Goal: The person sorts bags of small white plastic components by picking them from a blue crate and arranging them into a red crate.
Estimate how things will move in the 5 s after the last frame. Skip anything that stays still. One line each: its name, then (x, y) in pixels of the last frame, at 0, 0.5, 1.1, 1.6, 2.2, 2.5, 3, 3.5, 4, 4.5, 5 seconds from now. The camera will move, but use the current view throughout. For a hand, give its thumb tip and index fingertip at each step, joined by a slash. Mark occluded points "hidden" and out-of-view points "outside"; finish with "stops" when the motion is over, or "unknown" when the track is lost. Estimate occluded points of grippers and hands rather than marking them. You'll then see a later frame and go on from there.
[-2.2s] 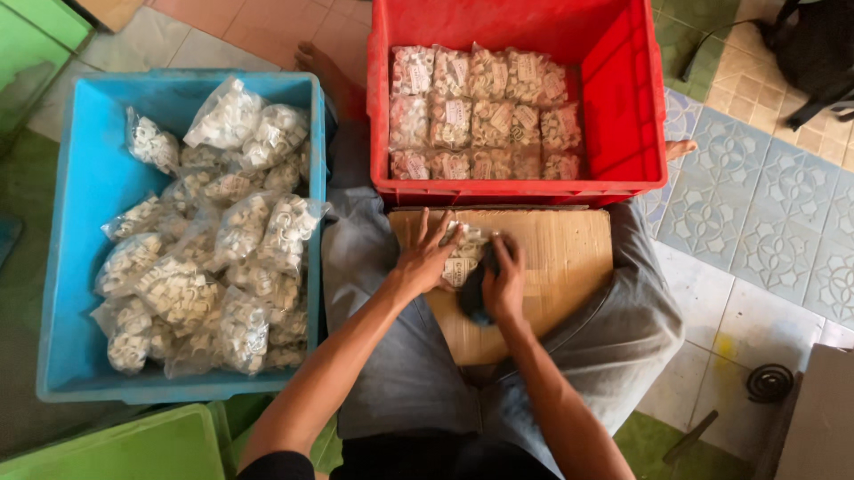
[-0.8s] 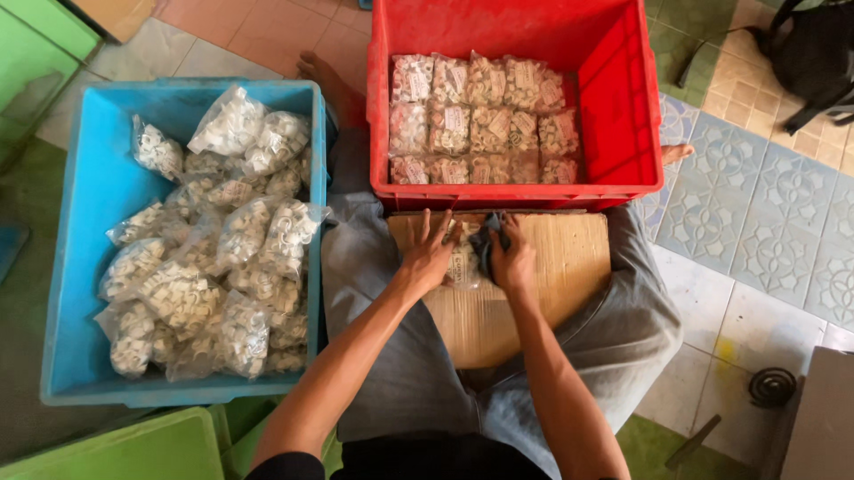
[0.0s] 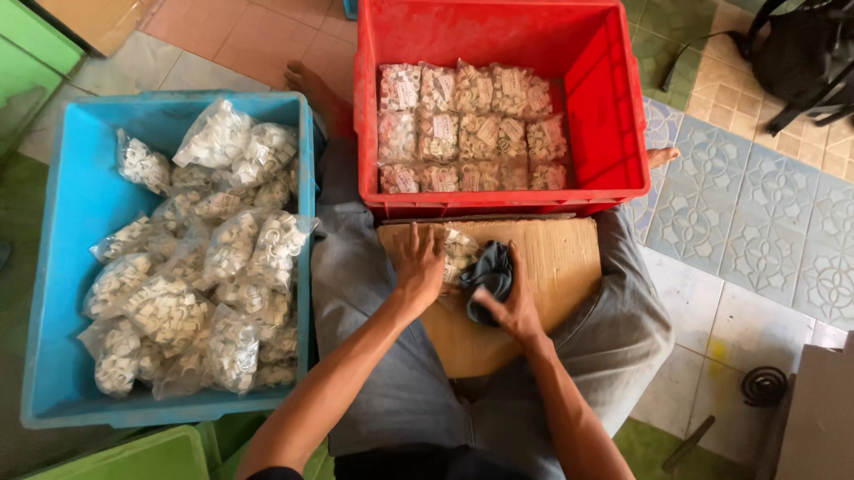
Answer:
dark cloth rag: (488, 277) (512, 299) (480, 276) (486, 248) (500, 304) (527, 297) (524, 252) (482, 288) (489, 273) (478, 266) (492, 271)
clear bag of white plastic parts: (456, 257) (470, 269) (463, 276) (467, 289) (465, 262) (480, 244) (474, 262) (482, 252) (466, 253) (460, 258) (469, 278)
left hand: (444, 272)/(443, 240) (451, 295)/(466, 247) (450, 270)/(472, 254) (456, 304)/(481, 265) (454, 266)/(444, 240) (466, 277)/(453, 275) (462, 296)/(453, 262) (447, 286)/(467, 234) (455, 272)/(468, 236) (453, 267)/(463, 249) (450, 302)/(469, 249)
right hand: (474, 293)/(512, 242) (504, 307)/(511, 293) (481, 283)/(484, 256) (488, 247)/(486, 223) (499, 282)/(499, 283) (528, 268)/(525, 276) (546, 239)/(545, 223) (475, 319)/(471, 286) (490, 312)/(486, 275) (481, 284)/(482, 246) (497, 273)/(501, 240)

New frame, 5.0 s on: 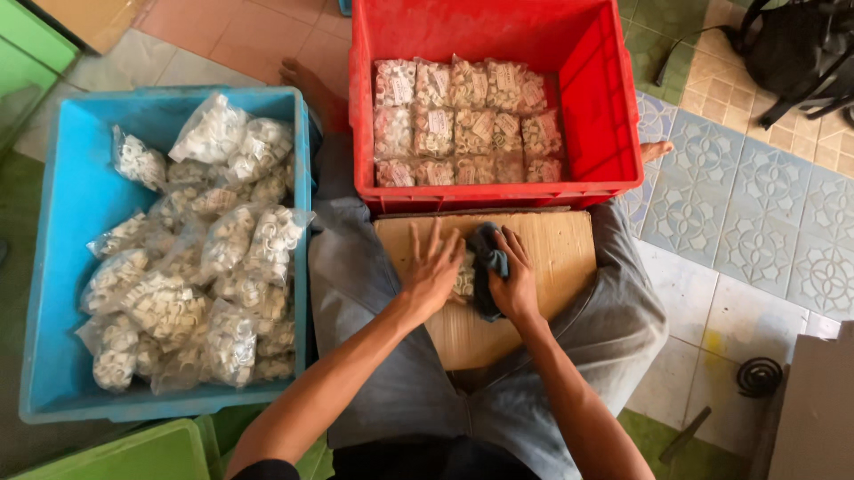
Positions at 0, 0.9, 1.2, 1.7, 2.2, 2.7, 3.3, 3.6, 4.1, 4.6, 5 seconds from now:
dark cloth rag: (486, 264) (468, 291) (490, 247) (485, 257) (484, 259) (505, 265) (498, 266) (536, 275) stops
clear bag of white plastic parts: (463, 272) (465, 251) (465, 264) (464, 259) (464, 266) (469, 271) (467, 262) (469, 262) (472, 272) (483, 257) (530, 146)
left hand: (445, 295)/(463, 243) (452, 275)/(449, 248) (470, 302)/(465, 233) (450, 264)/(464, 233) (471, 293)/(461, 236) (462, 305)/(465, 242) (438, 281)/(470, 240) (444, 297)/(471, 233) (457, 308)/(452, 230) (465, 300)/(482, 225) (513, 194)/(528, 115)
right hand: (491, 267)/(495, 234) (471, 309)/(475, 263) (498, 248)/(494, 215) (489, 248)/(490, 219) (496, 253)/(492, 219) (502, 257)/(511, 236) (506, 272)/(506, 242) (465, 309)/(469, 249) (475, 302)/(502, 237) (487, 292)/(488, 228) (528, 187)/(540, 116)

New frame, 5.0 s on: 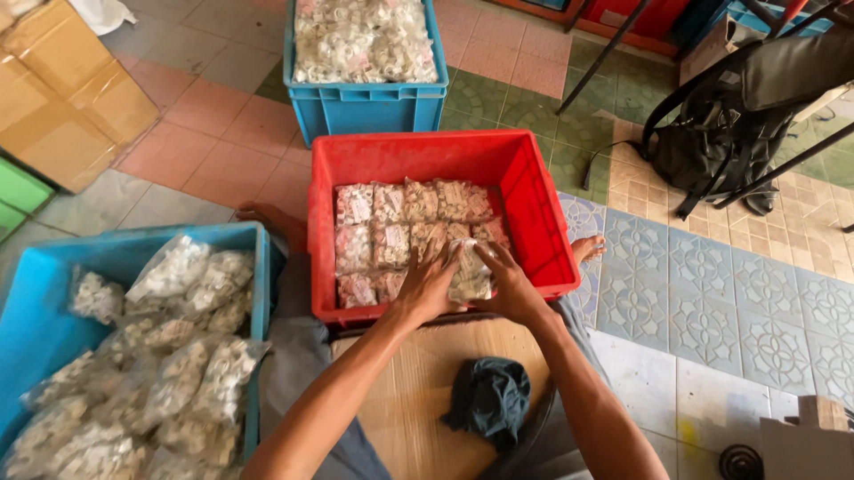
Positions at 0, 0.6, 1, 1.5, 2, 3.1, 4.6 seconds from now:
clear bag of white plastic parts: (468, 272) (474, 219) (458, 233) stops
clear bag of white plastic parts: (224, 377) (224, 377) (224, 377) (224, 377) (224, 377) (224, 384) (421, 390)
left hand: (459, 314)/(463, 244) (461, 245)/(464, 204) (452, 247)/(460, 218) (440, 245)/(450, 228) (421, 269)/(426, 249) (230, 437)/(192, 363) (403, 429)/(417, 369)
right hand: (472, 307)/(473, 246) (480, 239)/(472, 197) (457, 249)/(458, 217) (457, 262)/(456, 229) (425, 285)/(419, 245) (219, 446)/(187, 367) (442, 411)/(443, 362)

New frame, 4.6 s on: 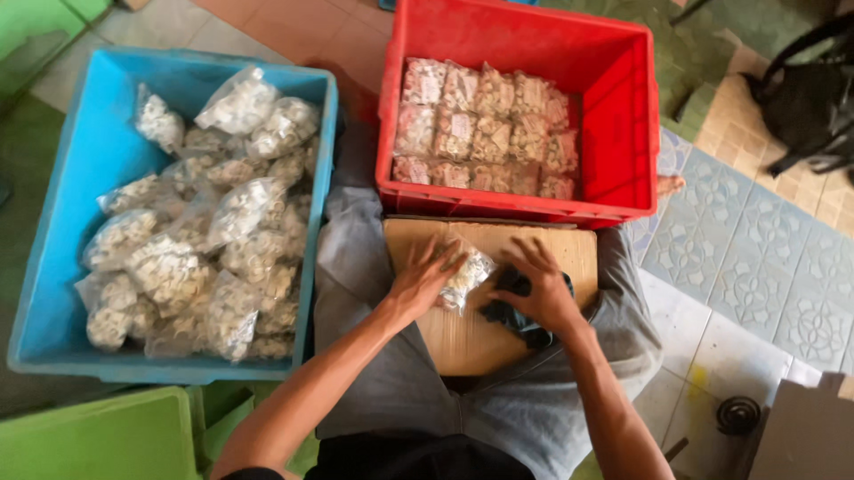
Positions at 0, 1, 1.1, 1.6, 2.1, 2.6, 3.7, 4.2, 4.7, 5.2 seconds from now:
dark cloth rag: (523, 304) (479, 274) (489, 259) (487, 250) (459, 272) (454, 293) (472, 271) (461, 283) (454, 291) (481, 274)
clear bag of white plastic parts: (463, 277) (456, 270) (460, 268) (458, 273) (449, 267) (471, 262) (457, 266) (471, 262) (472, 260) (455, 269)
left hand: (442, 306)/(467, 255) (452, 293)/(460, 240) (453, 299)/(459, 242) (455, 300)/(457, 242) (440, 285)/(458, 237) (440, 286)/(454, 242) (454, 303)/(462, 243) (439, 291)/(456, 245) (443, 280)/(456, 241) (447, 289)/(454, 244)
right hand: (489, 295)/(500, 250) (476, 257)/(482, 245) (493, 244)/(503, 224) (483, 235)/(492, 232) (463, 279)/(468, 260) (455, 318)/(445, 284) (477, 270)/(492, 249) (462, 293)/(475, 264) (448, 309)/(462, 294) (488, 267)/(501, 270)

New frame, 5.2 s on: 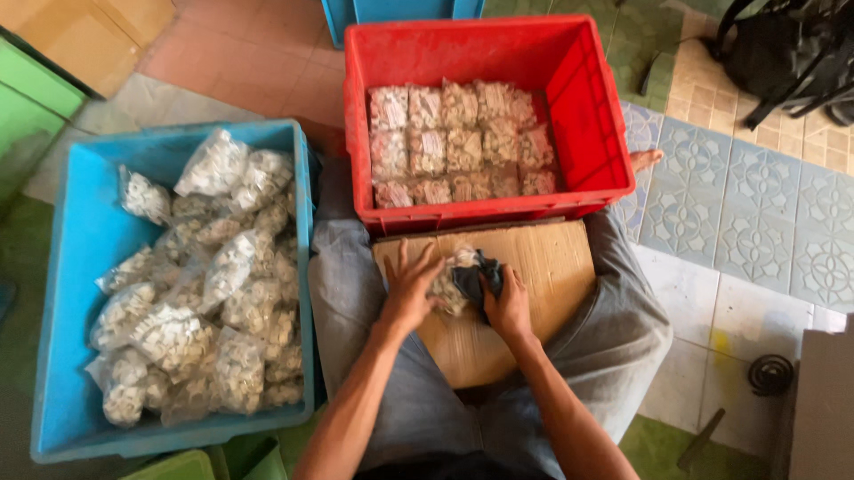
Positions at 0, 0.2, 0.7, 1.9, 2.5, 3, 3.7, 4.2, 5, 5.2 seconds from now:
dark cloth rag: (478, 283) (495, 319) (475, 256) (469, 255) (454, 299) (478, 262) (473, 267) (478, 259) (494, 314) (477, 320)
clear bag of white plastic parts: (451, 283) (461, 278) (461, 287) (454, 297) (458, 270) (449, 287) (452, 288) (460, 287) (464, 286) (469, 281)
left hand: (443, 305)/(442, 259) (443, 284)/(445, 257) (459, 294)/(455, 260) (451, 284)/(451, 263) (438, 289)/(452, 265) (470, 316)/(437, 252) (451, 311)/(451, 272) (456, 311)/(455, 267) (430, 287)/(440, 262) (462, 307)/(463, 268)
right hand: (480, 275)/(493, 276) (494, 303)/(508, 308) (478, 254)/(485, 252) (475, 248)/(491, 251) (454, 306)/(469, 287) (482, 264)/(490, 255) (477, 255)/(489, 255) (476, 245)/(491, 244) (490, 298)/(509, 299) (482, 302)/(495, 307)

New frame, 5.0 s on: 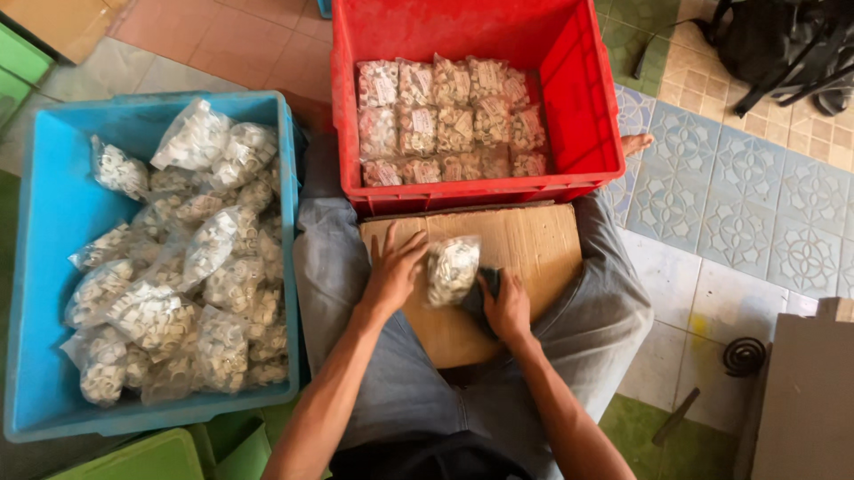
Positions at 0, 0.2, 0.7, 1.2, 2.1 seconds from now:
dark cloth rag: (482, 296) (465, 302) (446, 307) (486, 252) (507, 294)
clear bag of white plastic parts: (452, 268) (458, 263) (460, 259) (451, 269) (470, 247)
left hand: (419, 268)/(429, 243) (450, 289)/(452, 249) (441, 286)/(448, 248) (450, 294)/(445, 246) (460, 272)/(450, 240)
right hand: (479, 280)/(497, 282) (470, 284)/(484, 289) (450, 296)/(466, 293) (487, 233)/(503, 241) (545, 256)/(530, 255)

